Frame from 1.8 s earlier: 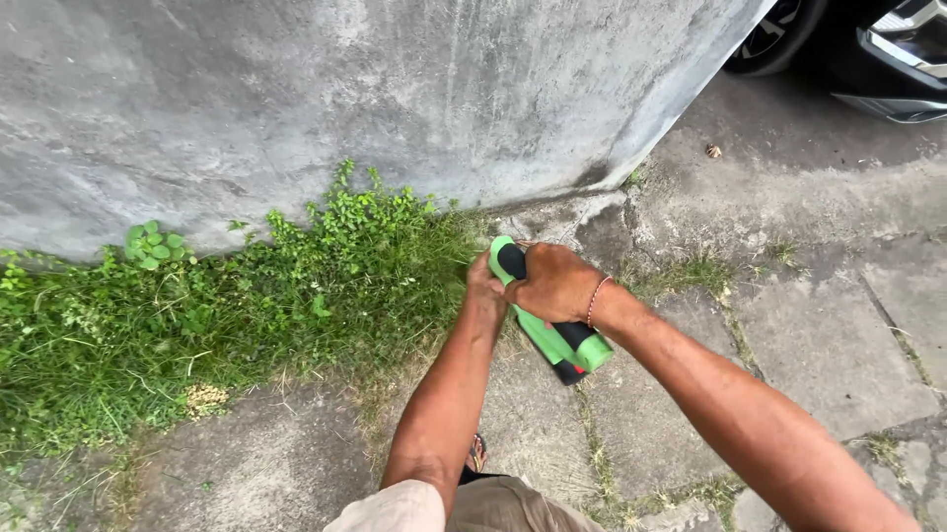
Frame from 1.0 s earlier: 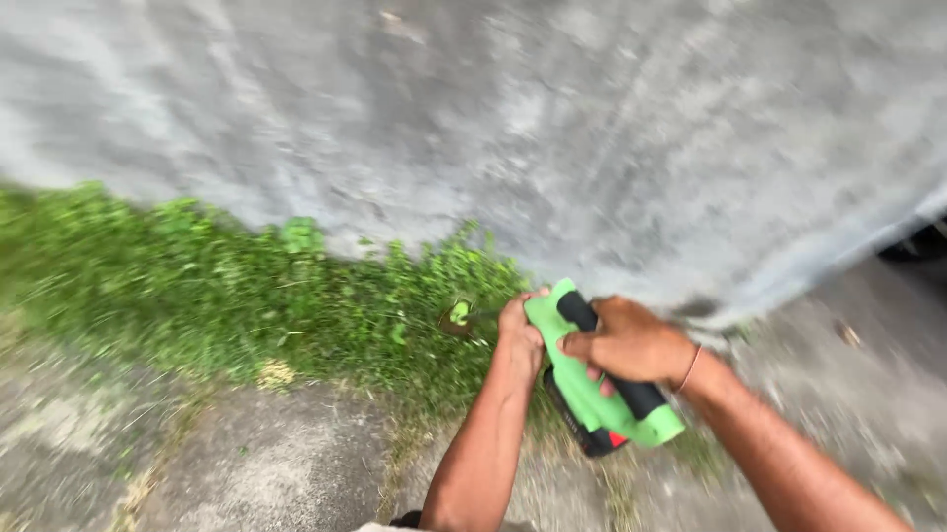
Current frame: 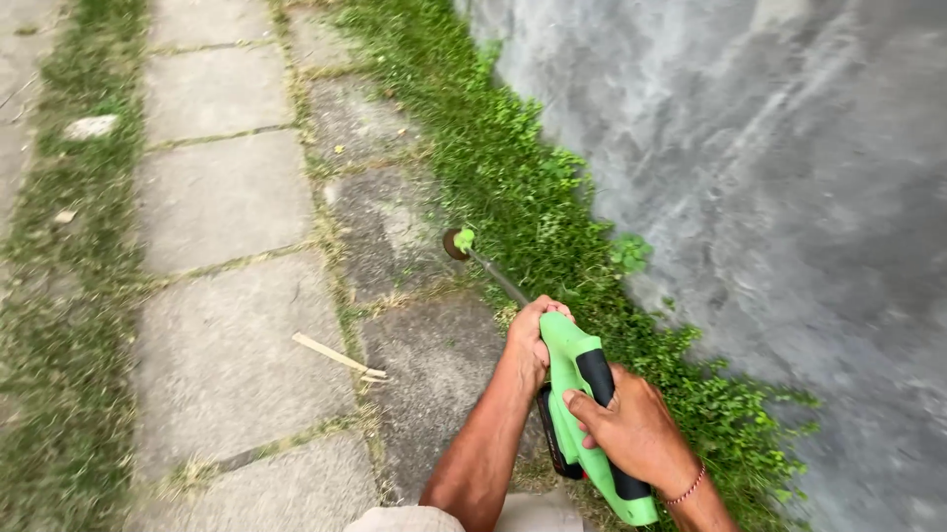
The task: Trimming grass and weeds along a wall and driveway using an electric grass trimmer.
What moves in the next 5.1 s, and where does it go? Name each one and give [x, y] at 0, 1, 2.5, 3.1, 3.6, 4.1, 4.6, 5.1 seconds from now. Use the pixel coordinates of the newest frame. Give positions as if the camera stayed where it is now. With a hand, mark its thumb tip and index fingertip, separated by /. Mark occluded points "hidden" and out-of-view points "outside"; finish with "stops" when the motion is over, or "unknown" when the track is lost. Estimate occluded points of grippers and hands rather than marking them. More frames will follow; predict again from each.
green cordless grass trimmer: [568, 381] [522, 321] [554, 123] [508, 57] [475, 44] [482, 52] [481, 29] [489, 46]
left hand: [552, 305]/[549, 310] [498, 265]/[487, 267] [519, 113]/[519, 115] [489, 59]/[484, 57] [458, 48]/[453, 46] [475, 53]/[469, 50] [472, 29]/[463, 29] [486, 41]/[478, 41]
right hand: [575, 404]/[586, 409] [527, 325]/[545, 324] [550, 83]/[567, 91] [499, 11]/[510, 18] outside outside/[475, 8] outside outside/[483, 5]

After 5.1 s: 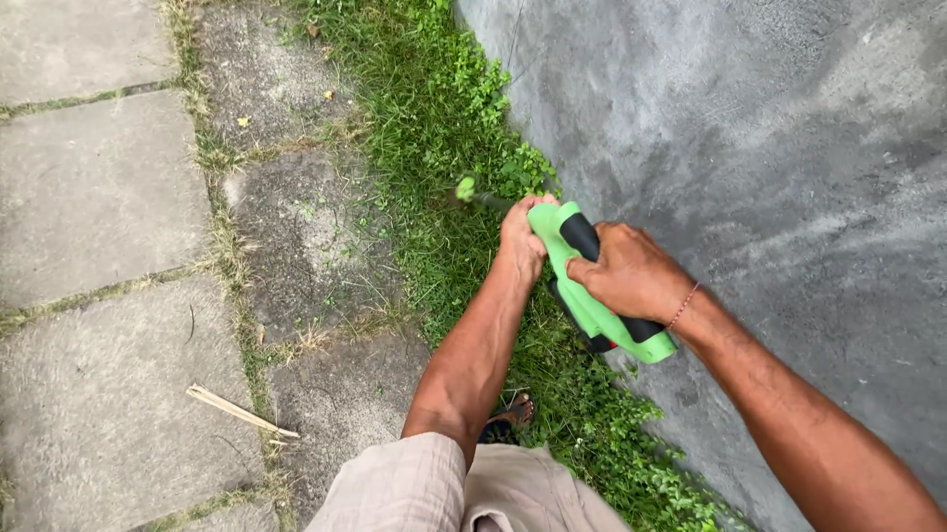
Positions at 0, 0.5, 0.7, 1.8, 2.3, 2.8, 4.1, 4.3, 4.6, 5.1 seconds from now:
green cordless grass trimmer: [574, 275] [566, 274] [545, 278] [518, 268] [500, 286] [518, 245] [529, 250] [541, 240] [534, 207] [449, 210]
left hand: [541, 199]/[531, 202] [530, 203]/[517, 207] [497, 212]/[493, 215] [476, 197]/[466, 201] [452, 214]/[448, 219] [473, 161]/[471, 159] [498, 178]/[502, 179] [501, 160]/[505, 161] [490, 128]/[494, 127] [403, 133]/[407, 129]
right hand: [572, 267]/[596, 274] [583, 267]/[592, 280] [553, 275]/[564, 287] [524, 278]/[543, 278] [489, 292]/[512, 298] [506, 252]/[533, 253] [513, 242]/[542, 255] [518, 233]/[553, 243] [532, 195]/[552, 218] [435, 201]/[451, 220]

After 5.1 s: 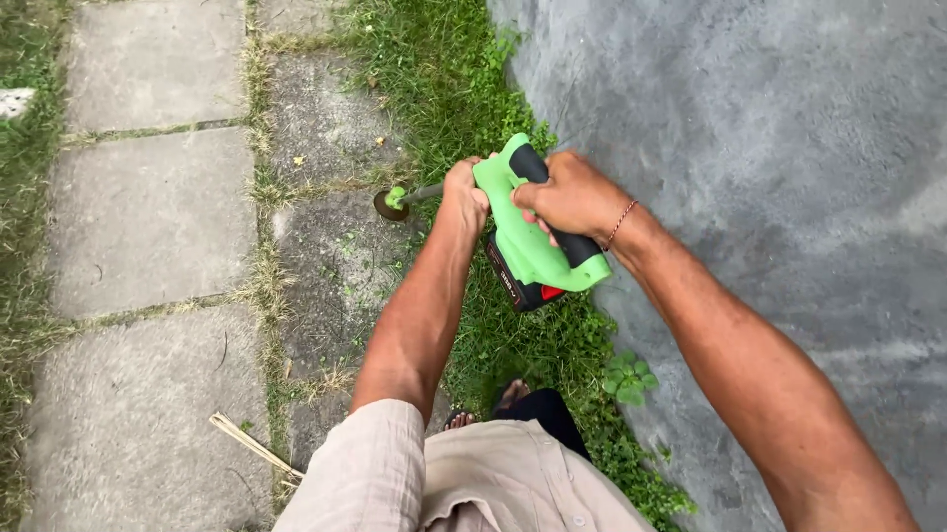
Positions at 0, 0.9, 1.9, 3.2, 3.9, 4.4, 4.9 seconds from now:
green cordless grass trimmer: [518, 225] [538, 205] [529, 216] [549, 230] [492, 213] [519, 282] [534, 312]
left hand: [480, 158]/[484, 156] [502, 140]/[500, 144] [510, 154]/[506, 151] [528, 180]/[520, 176] [483, 153]/[475, 153] [495, 210]/[498, 211] [505, 236]/[506, 235]
right hand: [523, 201]/[533, 220] [526, 175]/[546, 192] [504, 191]/[528, 201] [538, 207]/[549, 216] [472, 186]/[495, 197] [525, 282]/[539, 281] [547, 323]/[563, 321]

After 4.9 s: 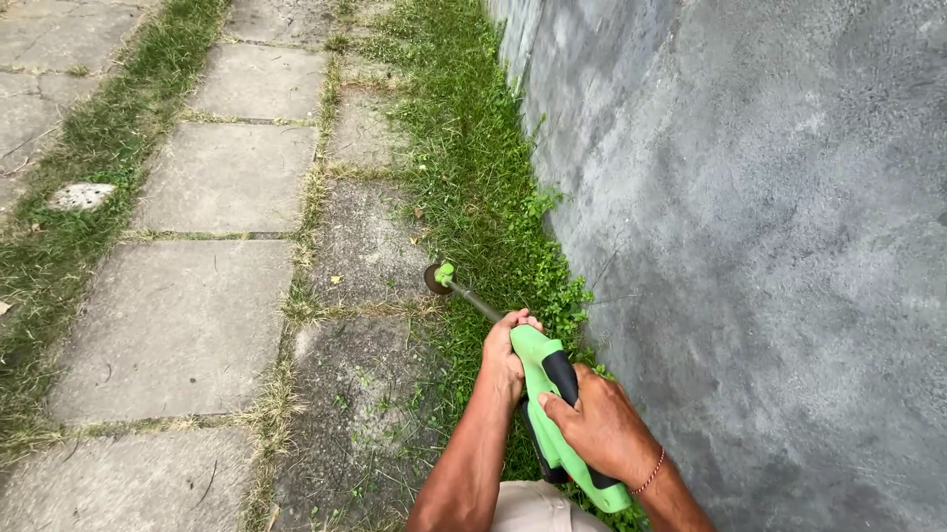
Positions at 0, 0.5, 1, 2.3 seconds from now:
green cordless grass trimmer: [542, 390] [527, 379] [512, 368] [492, 313]
left hand: [521, 314]/[521, 314] [510, 312]/[511, 309] [492, 305]/[491, 305] [482, 258]/[480, 257]
right hand: [551, 401]/[566, 401] [534, 390]/[546, 389] [518, 380]/[535, 380] [491, 317]/[506, 315]

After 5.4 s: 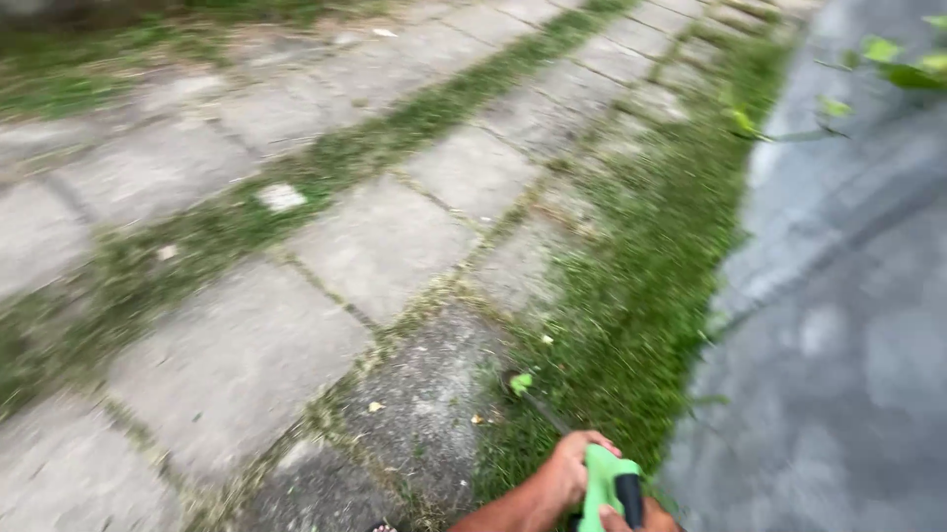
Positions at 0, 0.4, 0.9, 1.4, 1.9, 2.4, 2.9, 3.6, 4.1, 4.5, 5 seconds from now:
green cordless grass trimmer: [602, 488] outside outside outside outside outside outside outside outside outside outside
left hand: [603, 445]/[606, 446] [624, 478]/[626, 475] [628, 493]/[628, 493] [647, 475]/[637, 477] [640, 491]/[644, 491] [650, 503]/[644, 498] [650, 502]/[653, 501] [671, 530]/[659, 523] [654, 495]/[651, 488] [678, 504]/[660, 487] outside
right hand: [610, 517]/[625, 506] outside outside outside outside outside outside outside outside outside outside

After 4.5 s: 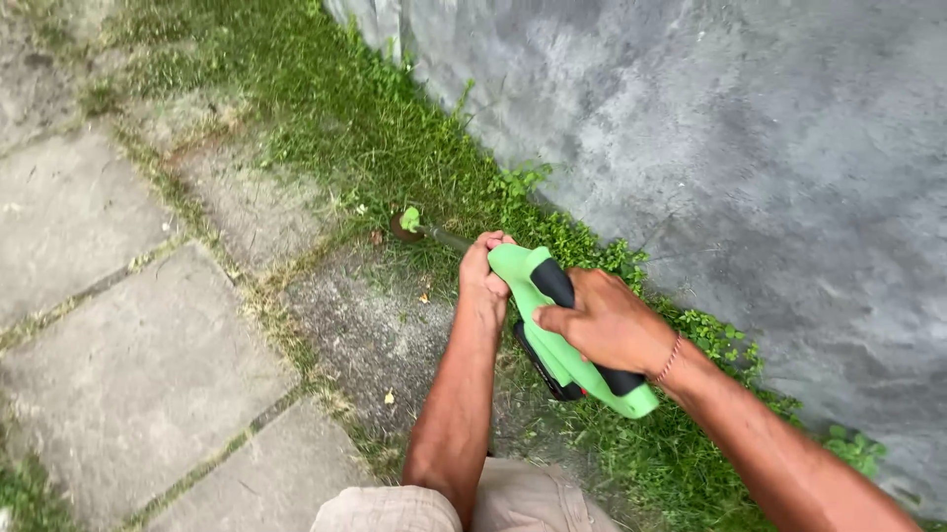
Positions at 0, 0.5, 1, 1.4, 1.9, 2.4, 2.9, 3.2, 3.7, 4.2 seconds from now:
green cordless grass trimmer: [536, 307] [604, 332] [677, 342] [617, 325] [629, 340] [642, 361] [580, 314] [578, 320] [647, 359] [636, 336]
left hand: [501, 237]/[485, 242] [557, 252]/[546, 246] [608, 254]/[605, 247] [574, 243]/[577, 240] [601, 261]/[607, 260] [619, 276]/[618, 281] [581, 241]/[576, 246] [577, 248]/[574, 249] [661, 284]/[658, 286] [645, 261]/[642, 261]
right hand: [548, 318]/[562, 321] [628, 340]/[643, 351] [734, 353]/[746, 364] [647, 309]/[656, 325] [652, 315]/[657, 333] [663, 327]/[664, 347] [603, 284]/[607, 289] [597, 291]/[603, 296] [667, 317]/[665, 339] [660, 306]/[659, 321]

